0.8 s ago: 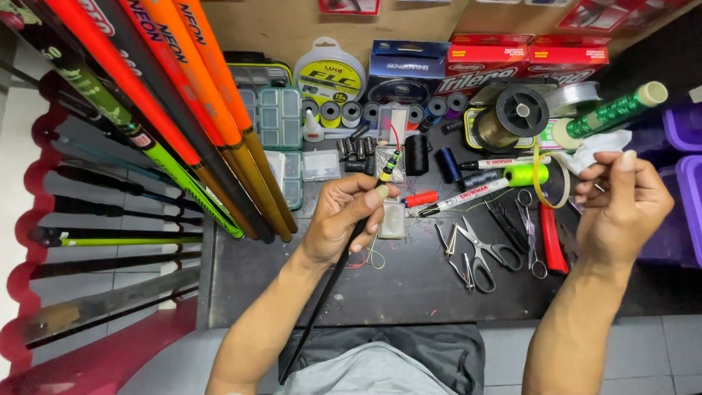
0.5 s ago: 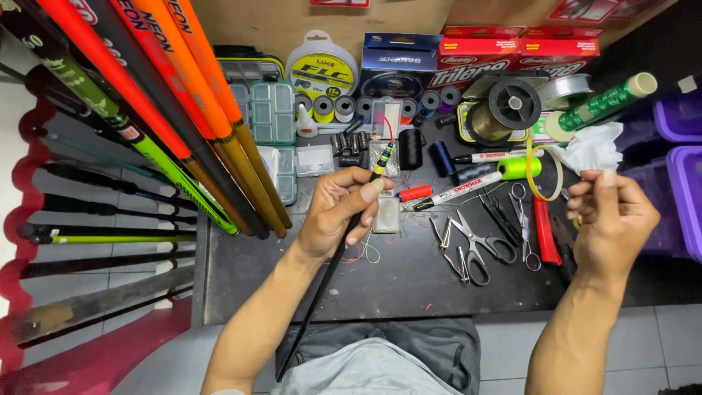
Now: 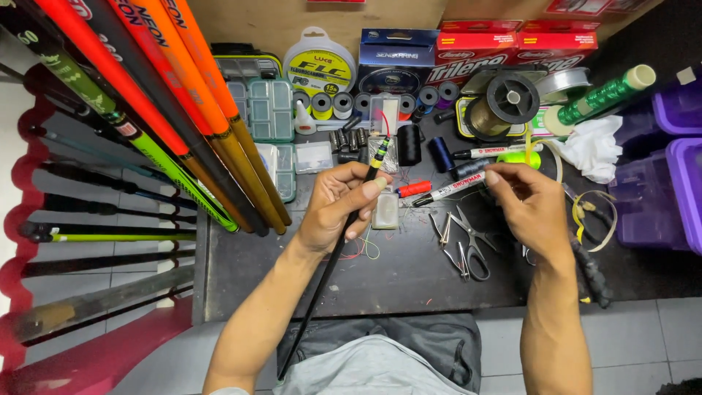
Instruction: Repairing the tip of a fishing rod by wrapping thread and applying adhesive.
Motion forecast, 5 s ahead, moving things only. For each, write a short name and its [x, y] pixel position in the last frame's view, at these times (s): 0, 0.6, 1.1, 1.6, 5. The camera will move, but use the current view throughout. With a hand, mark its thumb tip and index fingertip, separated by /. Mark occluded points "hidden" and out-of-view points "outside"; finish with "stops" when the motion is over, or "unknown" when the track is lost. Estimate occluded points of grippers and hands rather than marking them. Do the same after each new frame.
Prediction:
dark blue thread spool: [440, 155] [438, 150] [429, 165] [441, 128] [444, 144]
left hand: [375, 184]/[385, 180] [384, 187]/[393, 191] [401, 198]/[406, 159] [397, 193]/[411, 206] [394, 190]/[400, 221]
right hand: [488, 174]/[487, 167] [435, 159]/[445, 145] [446, 172]/[434, 151] [449, 134]/[444, 114] [575, 324]/[547, 295]

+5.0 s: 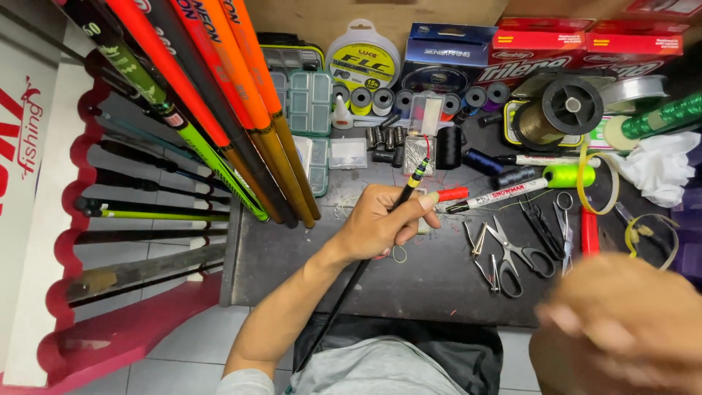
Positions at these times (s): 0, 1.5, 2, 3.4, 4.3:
black fishing rod with yellow-green tip: [361, 269] [348, 262] [359, 269] [424, 204] [404, 221]
left hand: [431, 197]/[434, 229] [418, 183]/[428, 214] [444, 173]/[451, 169] [477, 166]/[464, 126] [447, 144]/[484, 145]
right hand: [627, 372]/[597, 335] [438, 199]/[437, 205] [526, 129]/[525, 134] [505, 153]/[504, 158] [501, 184]/[500, 86]

